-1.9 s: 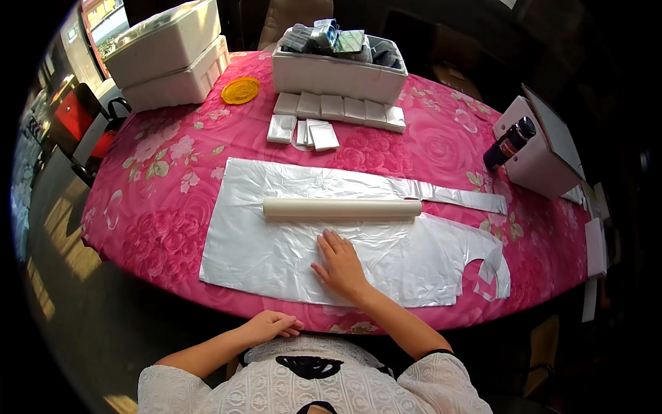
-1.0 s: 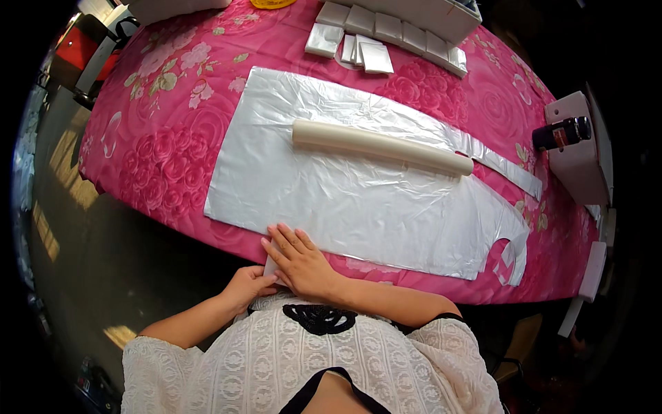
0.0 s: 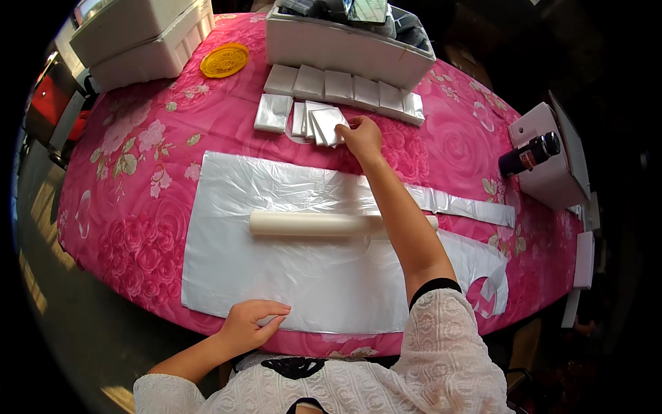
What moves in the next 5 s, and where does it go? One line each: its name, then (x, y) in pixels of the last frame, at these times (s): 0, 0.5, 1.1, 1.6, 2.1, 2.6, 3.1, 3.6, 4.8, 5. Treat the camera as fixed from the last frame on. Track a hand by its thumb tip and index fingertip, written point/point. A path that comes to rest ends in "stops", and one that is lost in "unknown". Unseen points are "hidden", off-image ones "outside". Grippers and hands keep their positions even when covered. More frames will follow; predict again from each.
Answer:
white plastic pipe: (343, 225) (343, 225) (363, 237) (364, 266) (371, 270) (378, 273) (379, 274) hidden (387, 282) (387, 282)
small folded plastic apron: (329, 125) (313, 116) stops
translucent white plastic apron: (331, 249) (331, 249) (331, 249) (331, 249) (331, 249) (331, 249) (331, 249) (384, 245) (399, 274) (394, 270)
left hand: (281, 318)/(286, 312) (279, 319)/(285, 313) (305, 328)/(311, 319) (354, 299)/(353, 258) (361, 306)/(364, 265) (373, 312)/(379, 268) (374, 310)/(378, 266) unknown
right hand: (338, 127)/(351, 122) (322, 122)/(330, 125) (388, 277)/(399, 252) (369, 290)/(375, 265) (478, 262)/(486, 249) (392, 268)/(404, 242) (472, 252)/(488, 242) (493, 263)/(495, 260) (412, 297)/(432, 274) (420, 275)/(432, 252)

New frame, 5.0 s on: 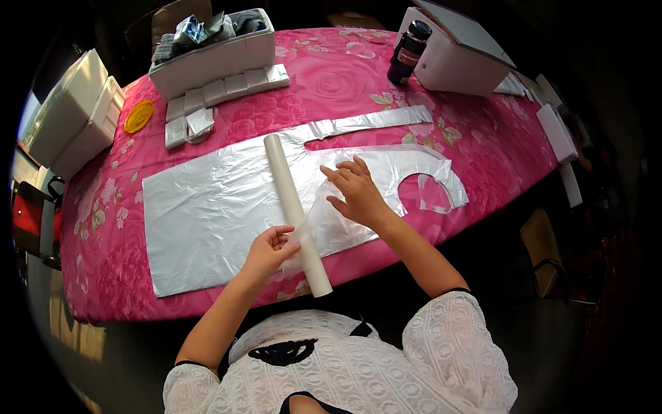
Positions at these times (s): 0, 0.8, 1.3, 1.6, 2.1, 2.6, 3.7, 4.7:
white plastic pipe: (294, 210) (294, 210) (303, 213) (307, 212) (320, 213) (316, 213) stops
translucent white plastic apron: (316, 207) (319, 211) (284, 211) (280, 209) (284, 206) (284, 206) (291, 197) (286, 202)
left hand: (298, 243)/(295, 229) (280, 234)/(288, 238) (170, 252)/(176, 252) (156, 249)/(162, 250) (201, 218)/(199, 202) (306, 224)/(296, 193) unknown
right hand: (332, 197)/(322, 169) (400, 185)/(398, 187) (318, 281)/(333, 276) (329, 281)/(346, 278) (338, 284)/(353, 280) (335, 289)/(353, 284) (438, 93)/(427, 90) (314, 157)/(316, 162)

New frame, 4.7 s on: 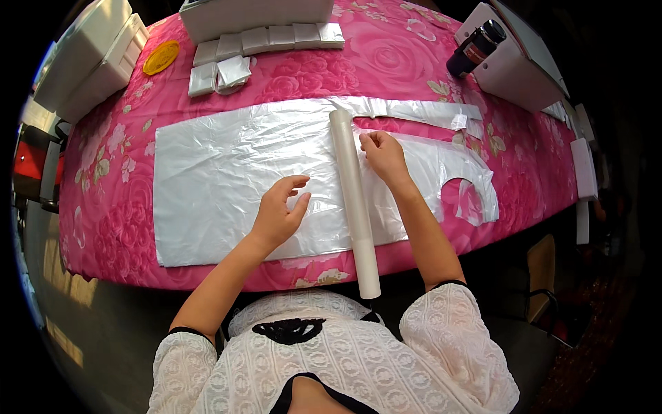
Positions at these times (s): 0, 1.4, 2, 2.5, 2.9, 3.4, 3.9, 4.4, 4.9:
white plastic pipe: (355, 198) (355, 198) (346, 198) (260, 214) (217, 214) (182, 222) (236, 180) (277, 193) (277, 195)
translucent white plastic apron: (321, 181) (303, 179) (309, 186) (258, 190) (217, 190) (182, 194) (250, 126) (291, 137) (291, 142)
left hand: (308, 197)/(307, 178) (294, 275)/(302, 253) (293, 123)/(301, 126) (190, 197)/(200, 192) (204, 293)/(215, 289) (221, 301)/(214, 292) (240, 288)/(250, 262) (283, 289)/(287, 268) (283, 283)/(289, 266)
right hand: (358, 135)/(358, 139) (170, 237)/(169, 195) (358, 227)/(350, 198) (241, 288)/(225, 271) (233, 256)/(208, 228) (166, 230)/(157, 199) (206, 159)/(217, 151) (262, 173)/(264, 151) (257, 188)/(267, 167)

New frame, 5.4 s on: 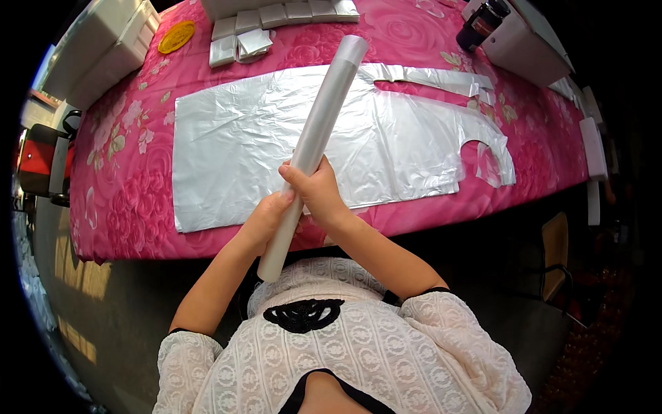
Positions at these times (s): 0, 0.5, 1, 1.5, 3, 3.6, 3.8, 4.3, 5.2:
white plastic pipe: (309, 155) (280, 227) (279, 234) (303, 240) (410, 118) (397, 105) (388, 120) (342, 151) (335, 167)
translucent white plastic apron: (325, 116) (304, 185) (308, 185) (347, 144) (322, 158) (325, 164) (323, 168) (323, 181) (321, 183)
left hand: (290, 191)/(305, 202) (266, 252)/(279, 266) (266, 270)/(275, 273) (250, 270)/(249, 250) (330, 248)/(336, 203) (342, 265)/(351, 220) (322, 258)/(344, 217) (313, 255)/(347, 228) (322, 249)/(350, 228)
right hand: (287, 162)/(297, 152) (348, 117)/(350, 120) (352, 119)/(356, 126) (387, 87)/(388, 93) (415, 137)/(420, 117) (400, 122)/(401, 101) (401, 137)/(400, 114) (362, 157)/(349, 137) (357, 171)/(340, 152)

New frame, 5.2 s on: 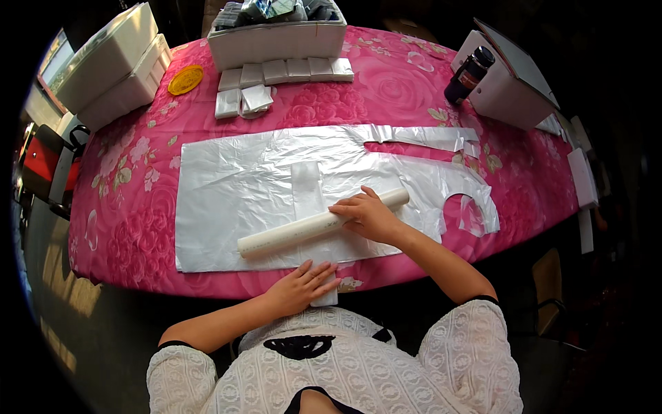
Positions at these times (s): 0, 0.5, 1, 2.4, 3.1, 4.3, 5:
white plastic pipe: (326, 223) (313, 164) stops
translucent white plastic apron: (312, 236) (314, 230) (316, 235) (313, 217) (313, 220) (316, 232) (312, 222)
left hand: (312, 297)/(338, 279) (315, 298)/(333, 281) (307, 293)/(321, 286) (319, 262)/(309, 223) (312, 259)/(312, 232) (305, 263)/(313, 246) (299, 229)/(283, 205)
right hand: (346, 226)/(330, 209) (332, 172)/(323, 150) (333, 269)/(310, 255) (322, 225)/(327, 233) (324, 235)/(313, 217) (334, 244)/(326, 238) (323, 221)/(331, 228)

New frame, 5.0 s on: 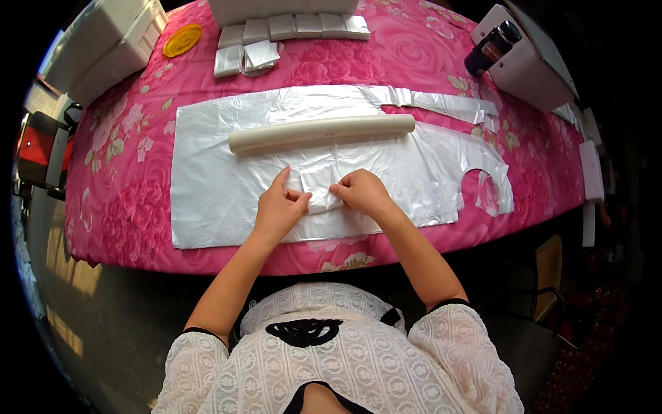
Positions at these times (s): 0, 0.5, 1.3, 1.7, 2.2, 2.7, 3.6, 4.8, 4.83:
white plastic pipe: (322, 130) (322, 130) (322, 130) (322, 130) (322, 130) (322, 130) (322, 130) (373, 168) (380, 171)
translucent white plastic apron: (321, 190) (323, 188) (329, 189) (328, 194) (330, 189) (325, 189) (264, 253) (291, 49) (291, 49)
left hand: (306, 197)/(289, 171) (337, 220)/(336, 191) (347, 222)/(319, 171) (348, 223)/(316, 171) (334, 248)/(336, 200) (305, 254)/(301, 222) (250, 265)/(248, 249) (271, 289)/(275, 270) (270, 292)/(274, 275)
right hand: (333, 189)/(341, 197) (335, 186)/(341, 196) (332, 188)/(341, 197) (333, 197)/(344, 197) (342, 203)/(352, 200) (342, 202)/(349, 199) (276, 246)/(273, 241) (377, 178)/(380, 150) (380, 180)/(385, 151)

